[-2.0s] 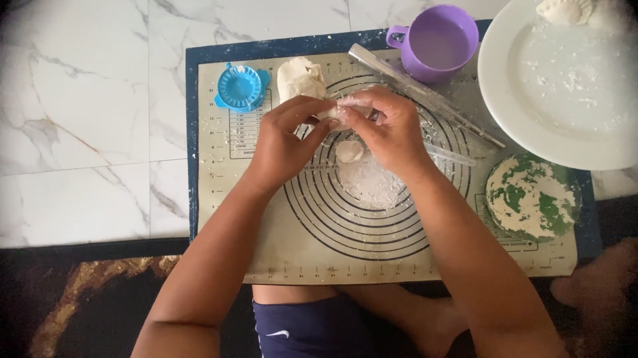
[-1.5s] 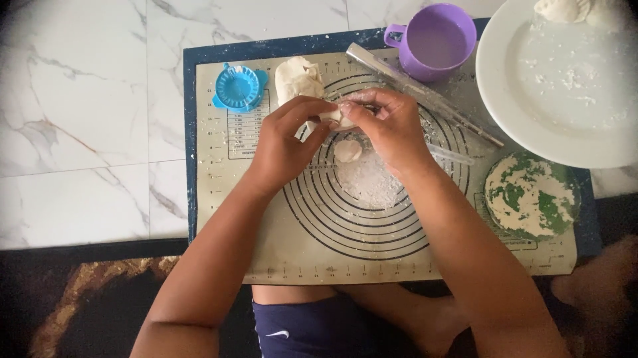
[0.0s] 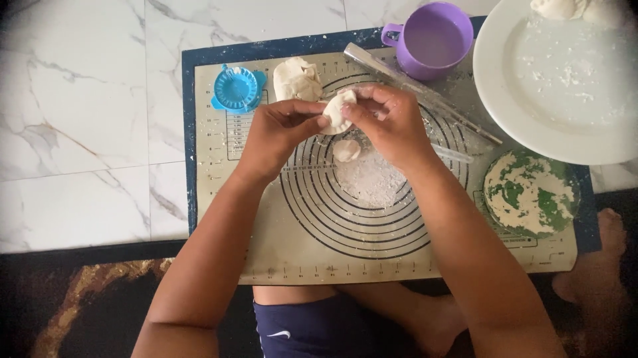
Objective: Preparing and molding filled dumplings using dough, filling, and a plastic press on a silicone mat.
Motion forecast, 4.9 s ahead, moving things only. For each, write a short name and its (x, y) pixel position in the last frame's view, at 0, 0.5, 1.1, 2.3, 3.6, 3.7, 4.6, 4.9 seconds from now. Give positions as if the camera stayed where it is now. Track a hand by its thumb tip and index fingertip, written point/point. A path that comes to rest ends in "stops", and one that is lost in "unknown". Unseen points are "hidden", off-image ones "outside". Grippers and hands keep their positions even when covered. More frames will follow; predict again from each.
crimped half-moon dumpling: (338, 110) (337, 104) (338, 107) (342, 104) outside outside (568, 12) (582, 18)
left hand: (327, 123)/(326, 109) (322, 113)/(321, 100) (330, 117)/(327, 97) (327, 119)/(319, 105) (305, 97)/(307, 93) (305, 99)/(306, 94) (310, 98)/(312, 94) (313, 98)/(314, 94)
right hand: (344, 108)/(344, 102) (338, 112)/(344, 97) (338, 111)/(348, 103) (338, 109)/(346, 94) outside (636, 39)/outside (600, 6)/outside (606, 78)/(604, 47)

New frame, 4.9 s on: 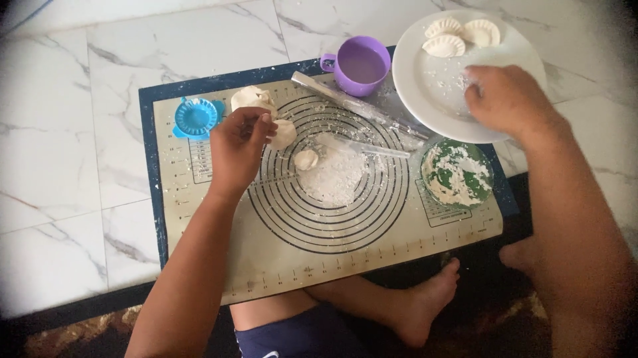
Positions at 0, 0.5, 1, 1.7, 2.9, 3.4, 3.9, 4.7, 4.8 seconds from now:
hand-sized piece of white dough: (283, 133) (283, 133) (283, 133) (283, 133) (283, 133) (283, 133) (283, 133) (300, 147) (303, 143)
left hand: (268, 119)/(268, 117) (267, 119)/(268, 117) (269, 121)/(269, 117) (268, 119)/(269, 116) (268, 119)/(268, 115) (252, 111)/(256, 106) (231, 105)/(232, 97) (235, 107)/(237, 101) (235, 107)/(238, 101)
right hand: (477, 90)/(472, 70) (479, 93)/(464, 73) (501, 102)/(476, 91) (498, 100)/(483, 97) (526, 97)/(526, 85) (442, 115)/(430, 105) (294, 161)/(299, 131) (297, 161)/(290, 133) (293, 176)/(292, 139)

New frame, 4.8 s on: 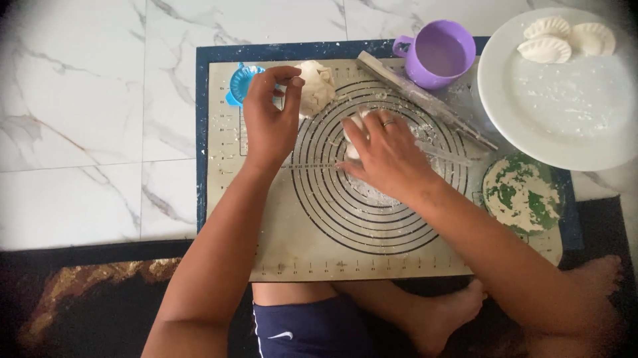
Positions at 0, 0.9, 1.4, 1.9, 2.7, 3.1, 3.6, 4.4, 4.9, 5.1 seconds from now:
hand-sized piece of white dough: (357, 127) (364, 122) (368, 119) (380, 139) (366, 123) (383, 128) (381, 127) (384, 129) (389, 133) (377, 108)
left hand: (294, 78)/(299, 71) (293, 81)/(296, 74) (292, 83)/(295, 77) (294, 86)/(296, 81) (294, 87)/(294, 81) (295, 89)/(297, 83) stops
right hand: (338, 160)/(344, 121) (318, 136)/(321, 129) (393, 74)/(368, 96) (373, 109)/(381, 119) (379, 100)/(350, 99) (380, 109)/(382, 107) (385, 99)/(379, 106) (386, 95)/(377, 103) (388, 95)/(387, 109) (392, 89)/(373, 82)

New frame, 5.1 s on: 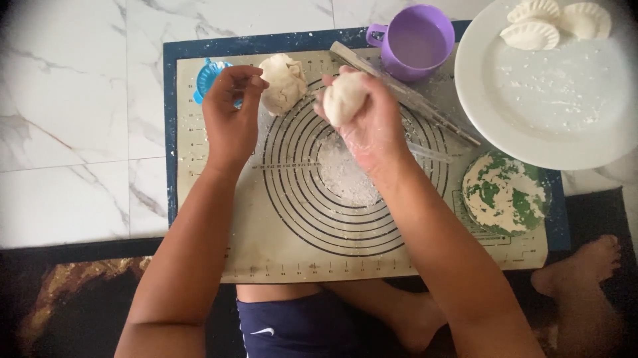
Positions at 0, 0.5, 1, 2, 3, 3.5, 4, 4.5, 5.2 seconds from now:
hand-sized piece of white dough: (344, 98) (345, 114) (354, 102) (355, 123) (350, 108) (346, 125) (344, 116) (346, 129) (333, 107)
right hand: (358, 76)/(343, 68) (353, 79)/(337, 79) (371, 72)/(355, 69) (355, 85)/(353, 100) (363, 66)/(342, 72) (335, 95)/(334, 94) (348, 73)/(329, 83) (337, 88)/(331, 109) (350, 69)/(331, 74)

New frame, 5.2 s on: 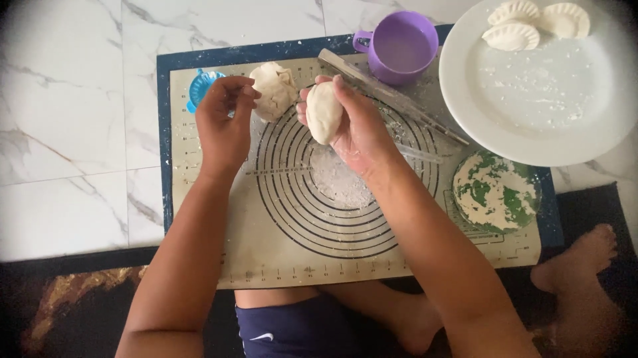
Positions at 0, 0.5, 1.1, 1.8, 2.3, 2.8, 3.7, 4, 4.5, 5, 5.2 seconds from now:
hand-sized piece of white dough: (323, 112) (344, 133) (343, 126) (358, 111) (347, 118) (358, 122) (316, 114) (304, 107) (309, 116) (317, 121) (327, 117)
left hand: (247, 90)/(254, 83) (247, 89)/(254, 82) (255, 97)/(258, 88) (250, 92)/(253, 83) (251, 92)/(254, 84) (250, 94)/(253, 86) (321, 136)/(301, 99) (304, 124)/(290, 93) (310, 134)/(304, 98) (311, 137)/(307, 105) (305, 133)/(300, 100)
right hand: (337, 74)/(320, 80) (338, 97)/(339, 111) (341, 91)/(338, 89) (376, 79)/(363, 74) (368, 70)/(350, 85) (365, 80)/(354, 92) (324, 93)/(324, 81) (305, 114)/(313, 92) (307, 121)/(314, 100) (313, 126)/(323, 107) (312, 117)/(315, 103)

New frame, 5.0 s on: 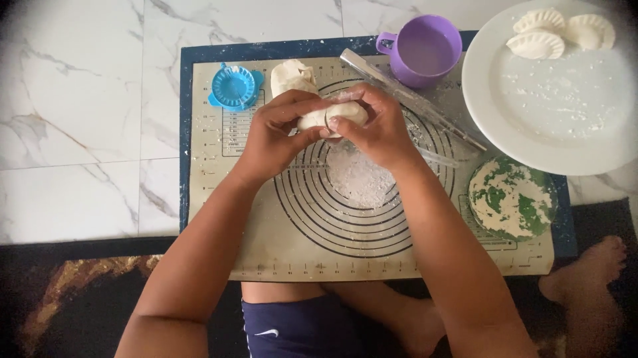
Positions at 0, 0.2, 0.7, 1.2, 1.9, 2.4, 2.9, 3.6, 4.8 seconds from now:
hand-sized piece of white dough: (335, 117) (345, 114) (380, 90) (372, 101) (378, 111) (376, 101) (366, 112) (367, 103) (375, 118)
short chunk of white dough: hidden (308, 116) (303, 112) (308, 119) (315, 128) stops
left hand: (328, 133)/(327, 102) (323, 129)/(320, 96) (314, 129)/(310, 99) (313, 135)/(329, 113) (317, 125)/(325, 110) (311, 112)/(319, 105) (306, 108)/(316, 103) stops
right hand: (330, 123)/(340, 105) (331, 113)/(334, 100) (393, 70)/(378, 68) (382, 74)/(362, 72) (385, 73)/(372, 92) (387, 69)/(371, 84) (359, 90)/(355, 87) (371, 85)/(362, 74) (378, 79)/(371, 99)

